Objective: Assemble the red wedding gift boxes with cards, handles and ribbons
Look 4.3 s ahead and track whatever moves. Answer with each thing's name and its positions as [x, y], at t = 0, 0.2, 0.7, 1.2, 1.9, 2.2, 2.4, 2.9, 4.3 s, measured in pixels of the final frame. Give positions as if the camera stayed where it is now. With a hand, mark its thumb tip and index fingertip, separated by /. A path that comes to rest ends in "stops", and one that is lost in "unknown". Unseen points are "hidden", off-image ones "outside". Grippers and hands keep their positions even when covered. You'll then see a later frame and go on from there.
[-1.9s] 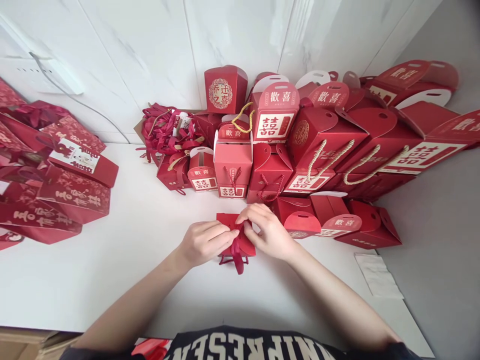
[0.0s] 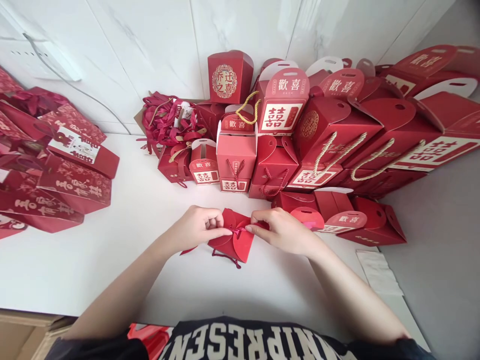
crimson satin ribbon: [237, 232] [235, 231] [230, 230] [228, 229] [232, 225] [228, 224] [234, 226] stops
left hand: [229, 232]/[219, 233] [226, 230]/[214, 235] [221, 230]/[209, 233] [207, 242]/[206, 244] [235, 228]/[238, 225] [235, 228]/[230, 231] [235, 224]/[230, 231] [237, 226]/[228, 224] [235, 221]/[227, 226]
right hand: [250, 226]/[260, 234] [255, 228]/[266, 237] [254, 226]/[265, 237] [252, 224]/[263, 237] [246, 226]/[240, 228] [237, 227]/[227, 224] [240, 220]/[234, 215] [240, 217]/[239, 223] [234, 227]/[237, 225]

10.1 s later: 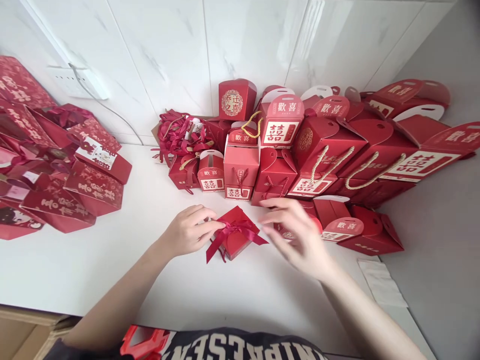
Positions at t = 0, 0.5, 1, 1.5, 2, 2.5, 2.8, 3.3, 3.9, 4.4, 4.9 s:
left hand: [212, 225]/[222, 227] [208, 224]/[220, 230] [217, 229]/[225, 234] [219, 225]/[226, 227] [213, 223]/[219, 224] [220, 224]/[223, 224] [228, 217]/[223, 228] [227, 218]/[217, 230] [229, 221]/[219, 235] [230, 219]/[220, 236] [233, 236]/[219, 234]
right hand: [262, 232]/[256, 221] [244, 229]/[244, 230] [246, 226]/[246, 230] [247, 227]/[246, 230] [248, 223]/[249, 230] [247, 223]/[250, 232] [244, 227]/[248, 236] [245, 218]/[253, 233] [244, 231]/[247, 228] [248, 229]/[262, 248] [246, 228]/[246, 227]

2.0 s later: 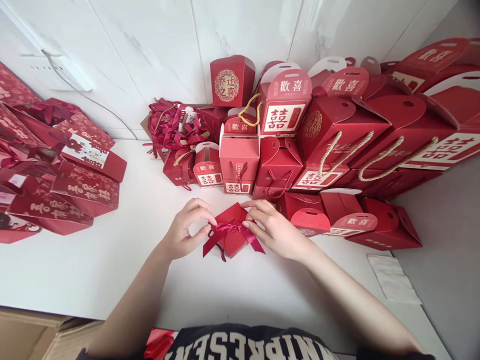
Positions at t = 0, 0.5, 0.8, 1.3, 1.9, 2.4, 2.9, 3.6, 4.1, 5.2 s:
left hand: [209, 224]/[216, 225] [217, 224]/[220, 224] [226, 217]/[221, 228] [225, 216]/[215, 230] [227, 221]/[217, 236] [229, 217]/[218, 236] [232, 237]/[217, 234] [230, 237]/[211, 233] [226, 232]/[209, 232] [224, 218]/[210, 234]
right hand: [247, 223]/[249, 230] [246, 223]/[249, 232] [243, 227]/[248, 236] [244, 218]/[253, 233] [243, 232]/[246, 228] [248, 229]/[263, 248] [245, 228]/[245, 227] [243, 218]/[253, 233] [247, 216]/[252, 229] [249, 232]/[265, 243]

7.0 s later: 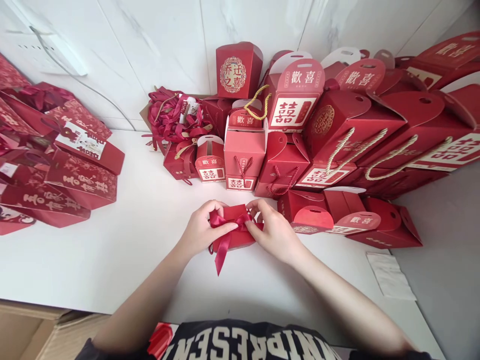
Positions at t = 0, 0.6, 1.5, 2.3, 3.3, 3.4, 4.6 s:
left hand: [234, 223]/[221, 221] [234, 229]/[229, 227] [230, 235]/[215, 235] [216, 244]/[215, 255] [206, 220]/[205, 205] [215, 220]/[216, 209] [220, 211]/[200, 219]
right hand: [249, 222]/[248, 211] [243, 210]/[242, 210] [237, 210]/[239, 218] [233, 218]/[246, 227] [241, 208]/[238, 221] [241, 210]/[240, 223] [246, 214]/[247, 210]

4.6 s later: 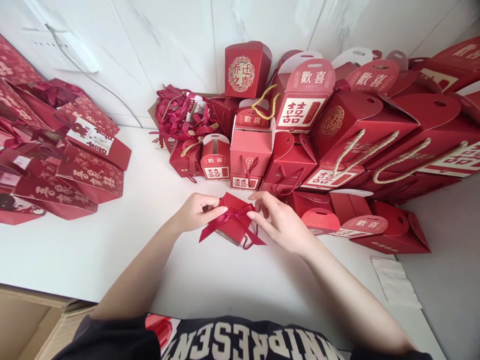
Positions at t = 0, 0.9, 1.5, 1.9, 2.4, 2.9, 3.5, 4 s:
left hand: [225, 209]/[205, 216] [231, 219]/[209, 215] [232, 229]/[216, 217] [230, 220]/[221, 223] [230, 212]/[211, 216] [235, 221]/[219, 216] [237, 226]/[217, 219] [225, 224]/[213, 186]
right hand: [251, 212]/[251, 208] [265, 244]/[253, 244] [244, 211]/[247, 228] [251, 209]/[250, 214] [241, 260]/[227, 246] [260, 227]/[261, 226] [249, 257]/[256, 267] [244, 271]/[234, 269]

